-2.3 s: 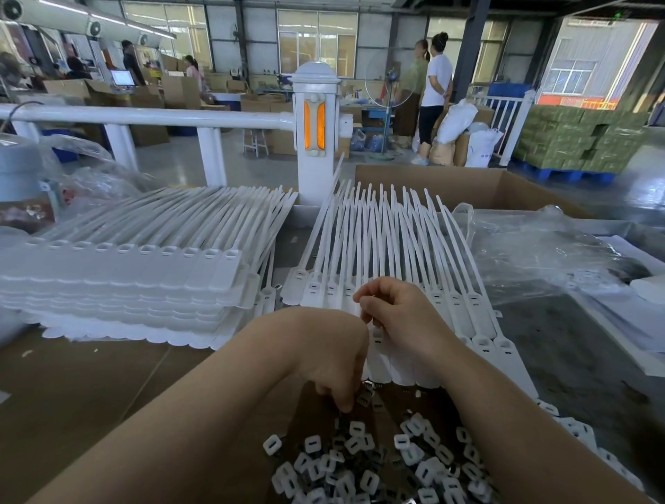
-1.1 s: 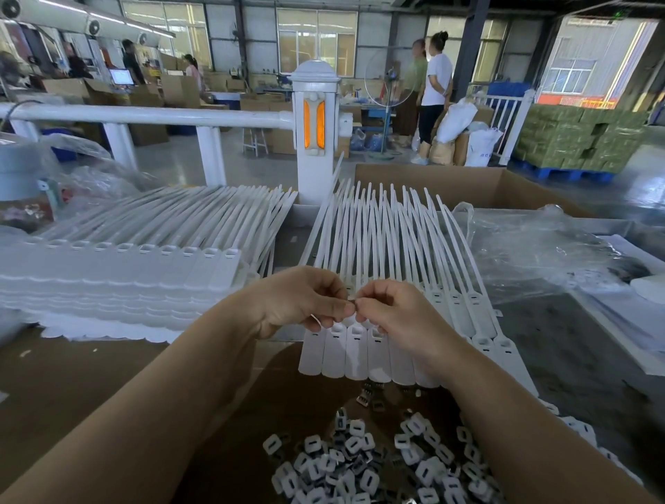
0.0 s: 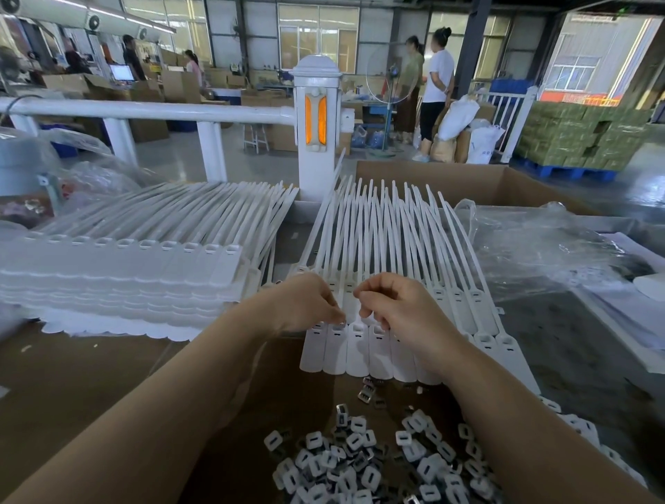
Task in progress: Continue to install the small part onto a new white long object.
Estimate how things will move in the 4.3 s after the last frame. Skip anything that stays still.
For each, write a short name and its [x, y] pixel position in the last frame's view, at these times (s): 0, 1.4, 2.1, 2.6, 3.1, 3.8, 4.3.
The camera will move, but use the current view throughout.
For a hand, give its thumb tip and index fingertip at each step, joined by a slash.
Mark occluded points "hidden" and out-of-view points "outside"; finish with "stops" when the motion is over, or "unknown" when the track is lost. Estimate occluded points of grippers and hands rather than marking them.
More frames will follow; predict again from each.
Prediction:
small metal locking clip: hidden [349, 301] [341, 324] hidden hidden hidden hidden
small white plastic cap: [273, 441] [273, 441] [273, 441] [273, 441] [273, 441] [323, 327] [358, 293]
left hand: [347, 314]/[341, 318] [344, 290]/[343, 310] [347, 318]/[339, 320] [344, 323]/[333, 321] [346, 324]/[330, 324] [336, 316]/[333, 320] [356, 296]/[354, 299]
right hand: [361, 293]/[351, 292] [351, 300]/[345, 304] [354, 297]/[349, 299] [342, 319]/[338, 321] [271, 444]/[253, 430] [324, 325]/[320, 328] [355, 297]/[360, 283]

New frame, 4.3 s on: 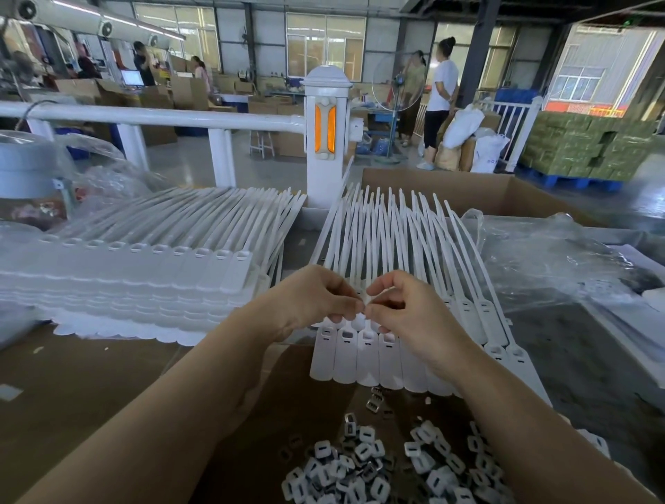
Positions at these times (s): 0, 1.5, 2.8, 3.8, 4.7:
small white plastic cap: [365, 301] [347, 335] stops
small metal locking clip: [373, 405] [373, 405] hidden [367, 299] [362, 334]
left hand: [363, 304]/[361, 307] [352, 333]/[341, 326] [351, 317]/[343, 320] [364, 299]/[362, 301] [353, 333]/[354, 327]
right hand: [362, 306]/[367, 292] [359, 309]/[355, 307] [353, 332]/[351, 331] [370, 286]/[368, 289] [365, 325]/[367, 333]

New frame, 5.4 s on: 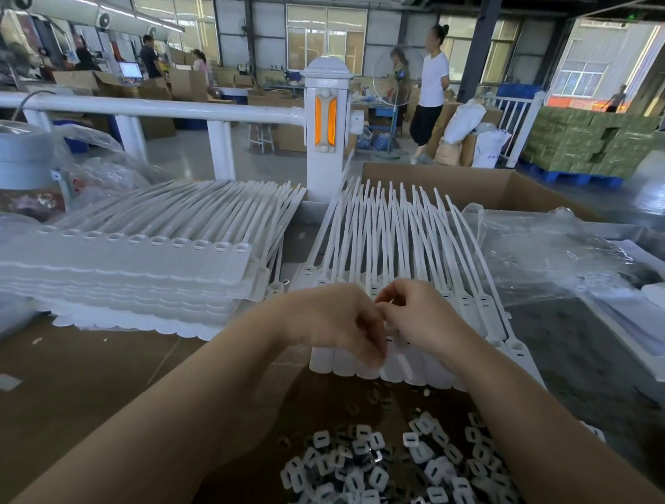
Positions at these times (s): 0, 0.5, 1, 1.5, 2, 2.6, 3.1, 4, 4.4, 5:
small white plastic cap: [426, 420] [433, 426] [375, 291] [372, 293] [366, 328] stops
small metal locking clip: hidden hidden hidden hidden hidden hidden [373, 396] [373, 396] [377, 366] [382, 322]
left hand: [381, 360]/[386, 357] [426, 424]/[432, 413] [371, 295]/[370, 295] [366, 295]/[366, 296] [350, 317]/[352, 316] [354, 321]/[358, 316] [347, 332]/[374, 322] [364, 335]/[360, 337] [386, 406]/[388, 385] [384, 321]/[377, 326]
right hand: [372, 301]/[372, 303] [376, 302]/[375, 302] [379, 288]/[375, 291] [374, 285]/[370, 288] [368, 314]/[367, 321] [369, 318]/[368, 320] [377, 307]/[369, 305] [377, 296]/[373, 299] [379, 294]/[376, 301] [382, 289]/[377, 294]

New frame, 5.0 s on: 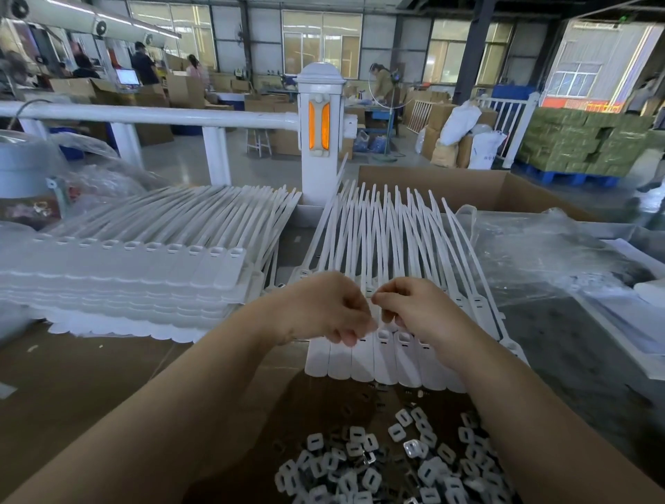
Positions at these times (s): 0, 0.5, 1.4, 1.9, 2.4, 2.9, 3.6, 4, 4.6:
small metal locking clip: [374, 324] [368, 292] [371, 302] [372, 331] [370, 333] [371, 333] [372, 333] [372, 333] hidden
small white plastic cap: [403, 418] [403, 418] [403, 418] [403, 418] [403, 418] [403, 418] [389, 312] [373, 293] [370, 330]
left hand: [375, 323]/[369, 328] [364, 285]/[366, 286] [355, 319]/[356, 313] [347, 319]/[347, 311] [349, 321]/[348, 312] [390, 376]/[397, 370] [385, 319]/[387, 314] [366, 292]/[367, 293] [356, 329]/[365, 326]
right hand: [374, 292]/[370, 297] [369, 290]/[367, 291] [373, 295]/[372, 307] [375, 322]/[381, 332] [371, 328]/[376, 329] [376, 302]/[378, 307] [381, 294]/[378, 300] [373, 288]/[370, 299] [371, 323]/[374, 325]

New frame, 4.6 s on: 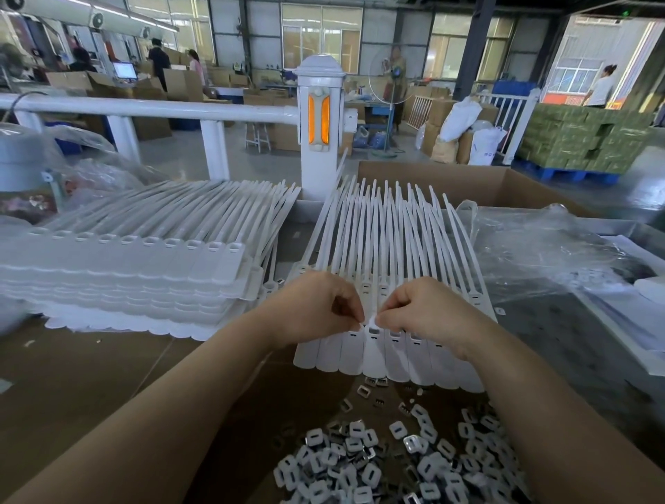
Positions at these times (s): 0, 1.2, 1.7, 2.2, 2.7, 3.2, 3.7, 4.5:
strip of white plastic seal ties: [395, 296] [395, 296] [395, 296] [395, 296] [395, 296] [390, 282] [383, 275] [378, 286]
left hand: [358, 324]/[367, 321] [359, 321]/[385, 318] [351, 320]/[387, 320] [352, 318]/[384, 318] [335, 288]/[302, 276] [346, 242]/[345, 252] [327, 235]/[319, 242] [303, 284]/[315, 251]
right hand: [373, 319]/[376, 321] [379, 308]/[378, 311] [380, 307]/[379, 312] [382, 305]/[379, 310] [385, 299]/[382, 304] [397, 268]/[392, 268] [414, 260]/[412, 254] [355, 314]/[363, 299]

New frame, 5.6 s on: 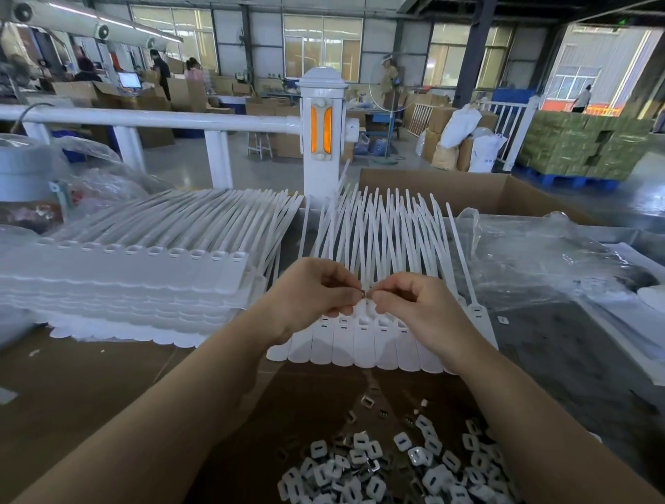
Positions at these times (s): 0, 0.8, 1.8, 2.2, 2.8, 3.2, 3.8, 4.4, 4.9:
small metal locking clip: [366, 294] [367, 302] [364, 319] stops
small white plastic cap: hidden hidden hidden [423, 423] [426, 427] [428, 430] [419, 386] [390, 330] [370, 292]
left hand: [358, 296]/[360, 294] [364, 300]/[363, 304] [362, 315]/[357, 317] [352, 316]/[354, 316] [433, 427]/[451, 418] [426, 414]/[435, 412] [417, 386]/[427, 378] [378, 303]/[368, 285] [364, 288]/[371, 289]
right hand: [372, 294]/[366, 291] [368, 295]/[363, 301] [374, 310]/[359, 311] [374, 311]/[357, 318] [386, 310]/[371, 306] [385, 308]/[370, 306] [385, 302]/[373, 303] [368, 289]/[364, 294] [372, 286]/[369, 288]

